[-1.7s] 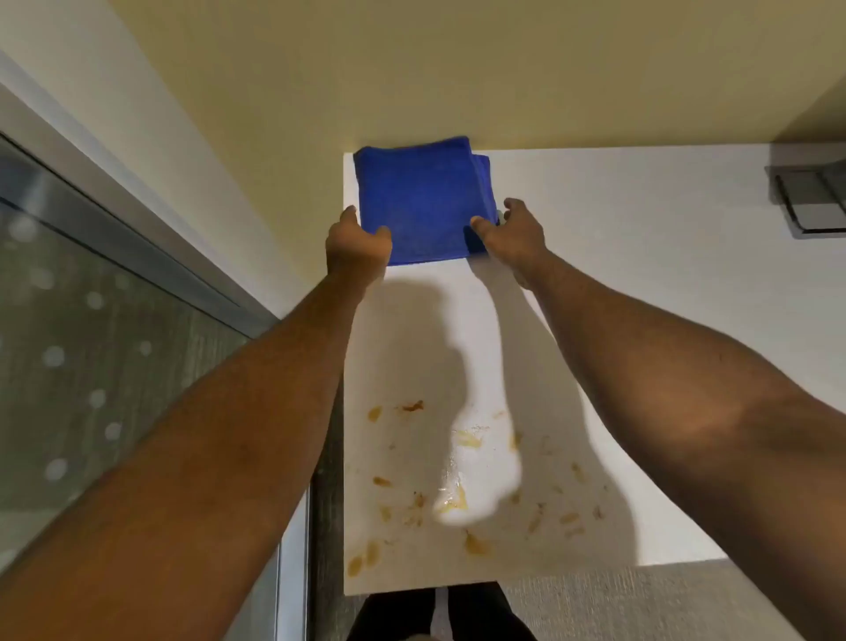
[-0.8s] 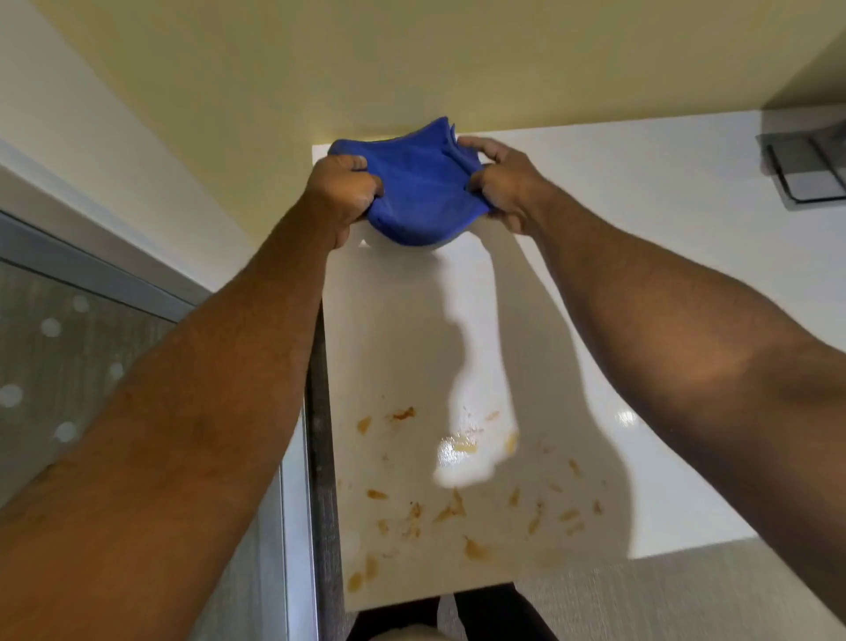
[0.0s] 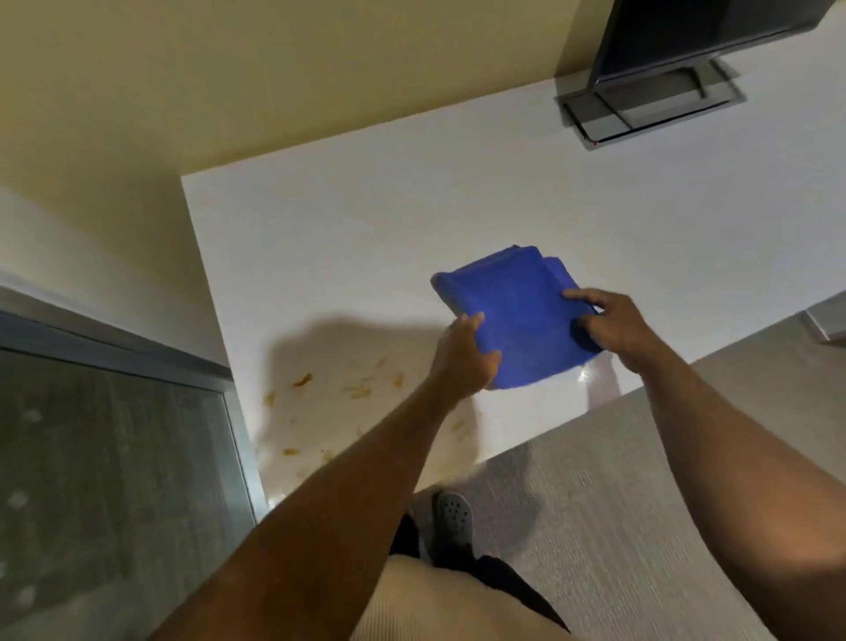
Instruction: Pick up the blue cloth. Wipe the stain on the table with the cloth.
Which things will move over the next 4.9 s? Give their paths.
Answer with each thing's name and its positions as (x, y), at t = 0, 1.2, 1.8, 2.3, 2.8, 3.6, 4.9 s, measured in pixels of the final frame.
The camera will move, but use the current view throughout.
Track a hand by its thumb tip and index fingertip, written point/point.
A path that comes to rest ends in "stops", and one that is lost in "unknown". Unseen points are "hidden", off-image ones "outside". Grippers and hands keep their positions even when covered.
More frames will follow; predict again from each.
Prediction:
blue cloth: (518, 315) (527, 310) (540, 339) (502, 374) (489, 361) (497, 390) (474, 413)
left hand: (495, 357)/(478, 324) (269, 321)/(257, 291) (265, 320)/(253, 290) stops
right hand: (587, 330)/(564, 301) (481, 320)/(493, 277) (523, 342)/(519, 308) (479, 387)/(479, 350) (462, 374)/(470, 338) (478, 385)/(480, 349) (450, 425)/(452, 382)

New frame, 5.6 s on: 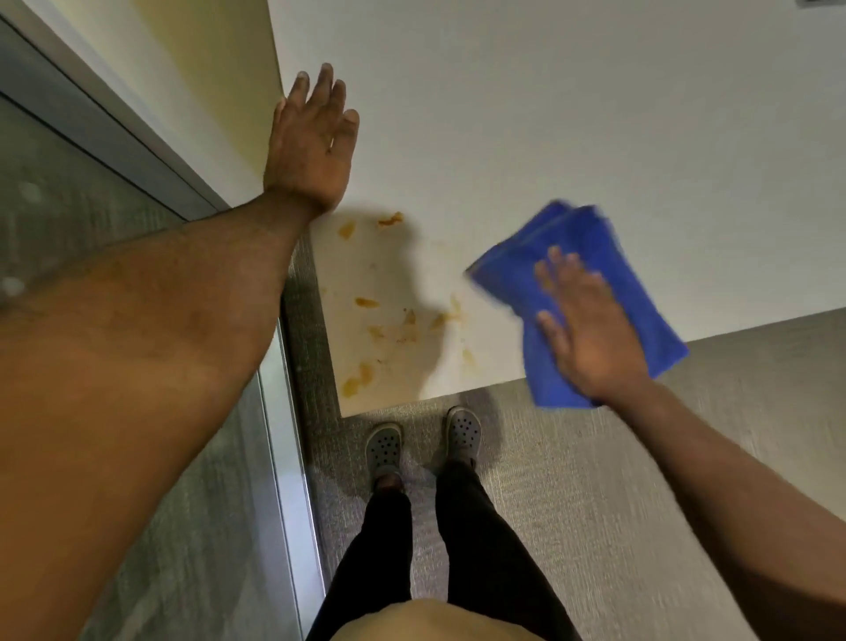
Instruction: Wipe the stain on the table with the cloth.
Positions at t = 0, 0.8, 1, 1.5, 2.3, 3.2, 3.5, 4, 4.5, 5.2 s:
blue cloth: (576, 301) (590, 231) (492, 260) (546, 205) (443, 184) (518, 224) (400, 279) (413, 263) (484, 270) (701, 303)
left hand: (344, 115)/(335, 85) (336, 118)/(333, 80) (338, 114)/(334, 82) (342, 116)/(334, 80) (334, 102)/(331, 62) (333, 106)/(331, 62) (332, 106)/(331, 60) (334, 108)/(330, 59) (345, 117)/(326, 69) (349, 174)/(321, 140)
right hand: (551, 295)/(557, 250) (542, 219)/(568, 183) (450, 271)/(469, 227) (507, 189)/(537, 155) (400, 185)/(407, 140) (474, 229)/(465, 187) (370, 311)/(349, 270) (371, 297)/(361, 253) (435, 269)/(446, 221) (667, 288)/(690, 258)

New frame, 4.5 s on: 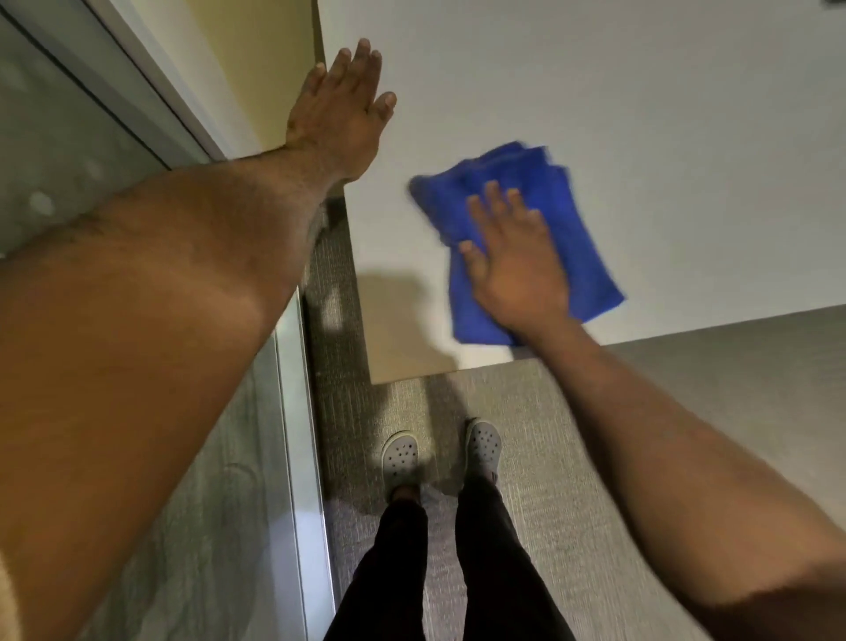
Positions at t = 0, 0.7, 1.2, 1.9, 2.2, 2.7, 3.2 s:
blue cloth: (517, 246) (741, 284) (513, 314) (753, 300) (724, 300) (681, 301) (425, 336)
left hand: (385, 98)/(369, 57) (386, 154)/(360, 125) (411, 194)/(368, 154) (417, 214)/(375, 166) (402, 218)/(386, 179) (397, 215)/(387, 179) (396, 228)/(387, 194)
right hand: (468, 243)/(479, 199) (705, 268)/(728, 240) (472, 321)/(482, 281) (754, 286)/(791, 286) unknown

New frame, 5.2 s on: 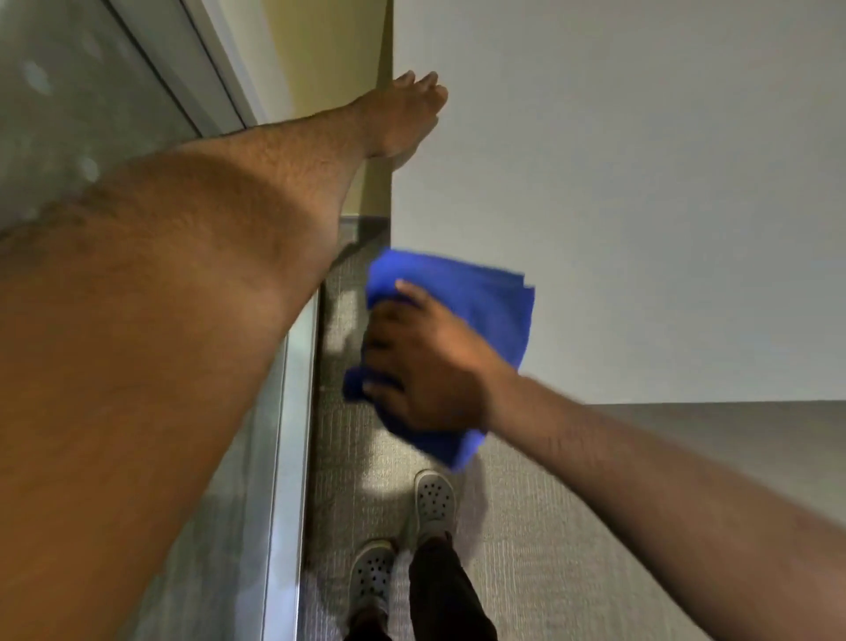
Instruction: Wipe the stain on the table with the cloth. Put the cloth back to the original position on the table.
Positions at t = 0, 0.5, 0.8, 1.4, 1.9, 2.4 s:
blue cloth: (443, 346) (640, 306) (648, 252) (637, 184) (616, 192) (633, 165)
left hand: (410, 108)/(416, 84) (455, 125)/(432, 99) (489, 139)/(439, 90) (496, 145)/(462, 93) (564, 182)/(539, 150) (569, 143)/(563, 117)
right hand: (368, 381)/(380, 374) (585, 301)/(591, 254) (580, 228)/(616, 189) (584, 152)/(616, 108) (665, 190)/(681, 190) (694, 146)/(678, 106)

